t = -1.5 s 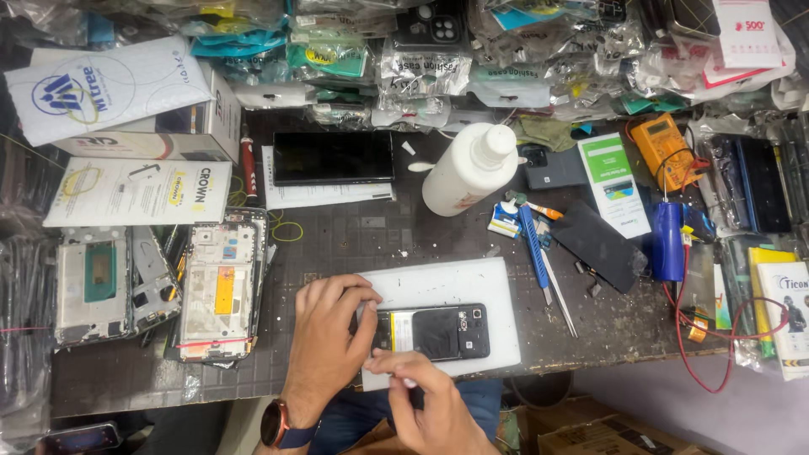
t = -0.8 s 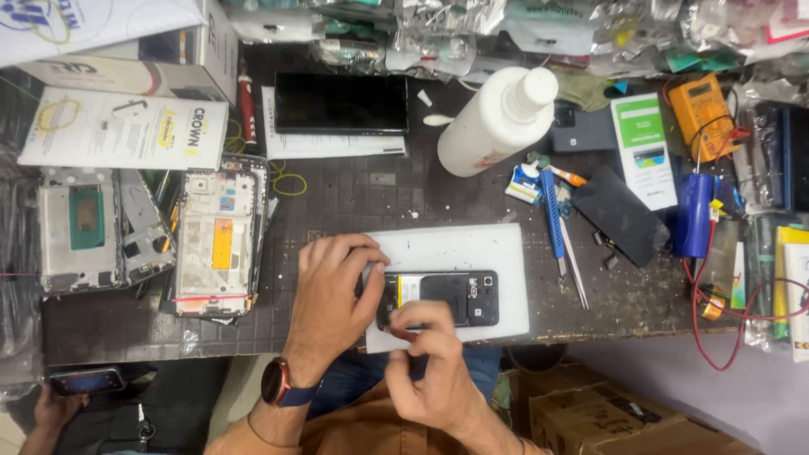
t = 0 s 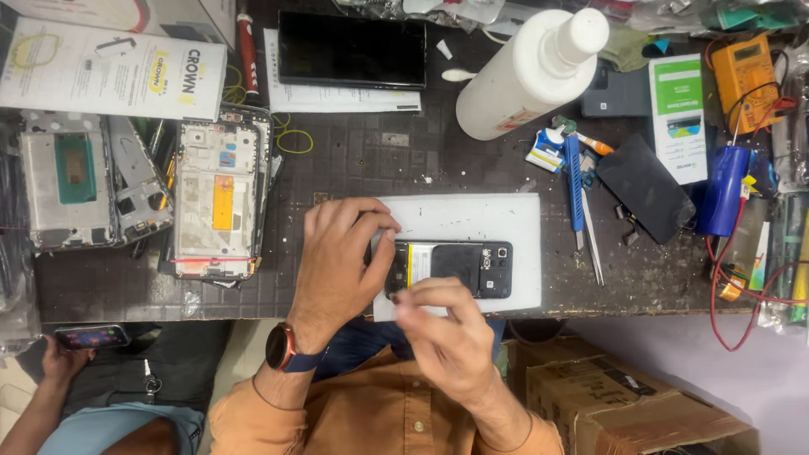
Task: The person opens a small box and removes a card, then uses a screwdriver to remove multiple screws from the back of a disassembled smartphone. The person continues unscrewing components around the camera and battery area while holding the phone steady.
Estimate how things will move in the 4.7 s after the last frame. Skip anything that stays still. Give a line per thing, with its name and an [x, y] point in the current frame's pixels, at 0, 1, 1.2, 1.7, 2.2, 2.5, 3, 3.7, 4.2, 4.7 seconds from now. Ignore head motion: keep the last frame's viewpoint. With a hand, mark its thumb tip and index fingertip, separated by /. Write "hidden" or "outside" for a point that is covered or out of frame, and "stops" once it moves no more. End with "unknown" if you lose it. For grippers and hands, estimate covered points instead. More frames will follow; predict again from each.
pink precision screwdriver: [402, 300] [410, 300] [429, 298] [477, 265] [475, 256] [461, 252] [413, 246] [408, 242] [413, 235] [428, 248]
left hand: [390, 236]/[391, 226] [388, 234]/[391, 226] [387, 232]/[394, 227] [404, 262]/[402, 257] [401, 239]/[398, 233] [395, 228]/[396, 211] [391, 231]/[392, 202] [381, 211]/[373, 212] [378, 208]/[373, 201] [412, 190]/[412, 184]
right hand: [401, 315]/[399, 304] [419, 315]/[420, 300] [423, 308]/[423, 298] [471, 268]/[511, 244] [467, 258]/[519, 238] [451, 254]/[493, 237] [419, 257]/[422, 247] [409, 256]/[411, 235] [427, 251]/[419, 230] [434, 250]/[432, 232]

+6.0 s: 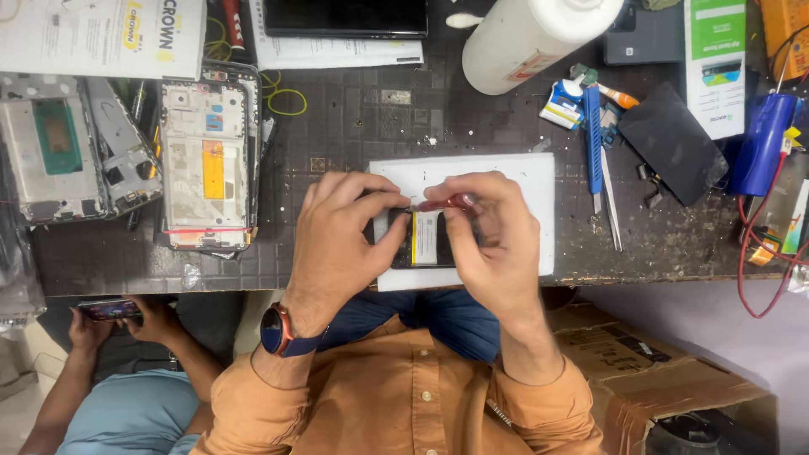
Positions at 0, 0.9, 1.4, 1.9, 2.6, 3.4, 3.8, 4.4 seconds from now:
pink precision screwdriver: [442, 203] [444, 220] [443, 217] [445, 219] [420, 230] [413, 225] [408, 232] [449, 210]
left hand: [400, 216]/[402, 203] [375, 218]/[396, 207] [381, 219]/[395, 206] [382, 219]/[394, 207] [381, 218]/[394, 206] [379, 220]/[393, 208] [381, 222]/[395, 207] [393, 235]/[397, 220]
right hand: [449, 210]/[455, 180] [448, 220]/[472, 195] [447, 218]/[474, 192] [423, 226]/[472, 185] [412, 233]/[421, 212] [409, 227]/[417, 213] [409, 235]/[418, 215] [459, 210]/[485, 186]

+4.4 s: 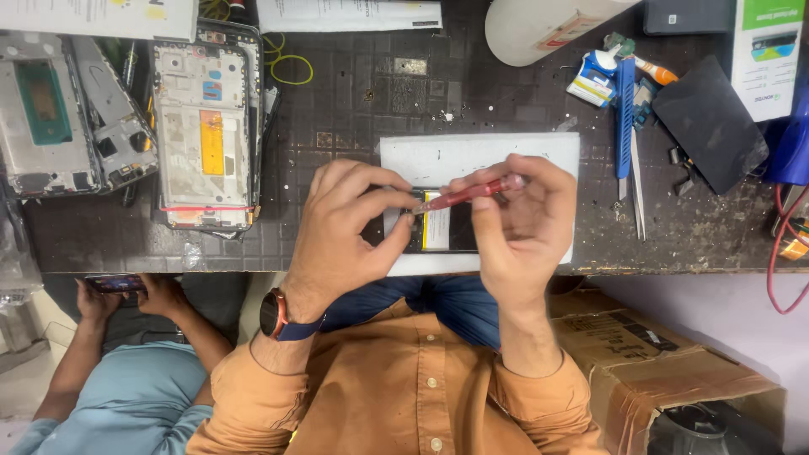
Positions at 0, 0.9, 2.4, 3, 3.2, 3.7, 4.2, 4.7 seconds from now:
black smartphone with back cover removed: [465, 221] [486, 217] [486, 217] [486, 217] [486, 217] [485, 219] [489, 222] [482, 227]
pink precision screwdriver: [468, 193] [629, 215] hidden [517, 312] [514, 311] [619, 299] [622, 278] [630, 223]
left hand: [405, 218]/[410, 203] [423, 146]/[429, 131] [388, 249]/[414, 237] [396, 311]/[413, 301] [411, 329]/[419, 316] [481, 254]/[483, 179] [479, 252]/[478, 194] [480, 263]/[473, 165]
right hand: [479, 194]/[509, 169] [634, 210]/[679, 197] [450, 309]/[461, 306] [459, 299]/[470, 293] [482, 299]/[480, 310] [633, 278]/[643, 253] [606, 278]/[634, 244] [607, 220]/[632, 194]

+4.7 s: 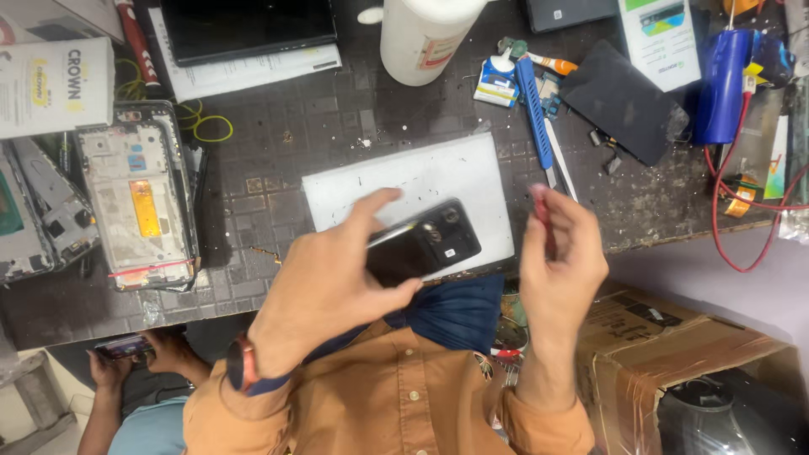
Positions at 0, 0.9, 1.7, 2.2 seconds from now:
black smartphone with back cover removed: [407, 250] [397, 283] [384, 219] [380, 221]
pink precision screwdriver: [544, 221] [517, 162] stops
left hand: [412, 284]/[388, 195] [406, 303]/[415, 258] [402, 230]/[397, 209] [410, 246]/[391, 215]
right hand: [535, 219]/[550, 191] [452, 260]/[450, 246] [457, 270]/[455, 258] [535, 151]/[554, 144]

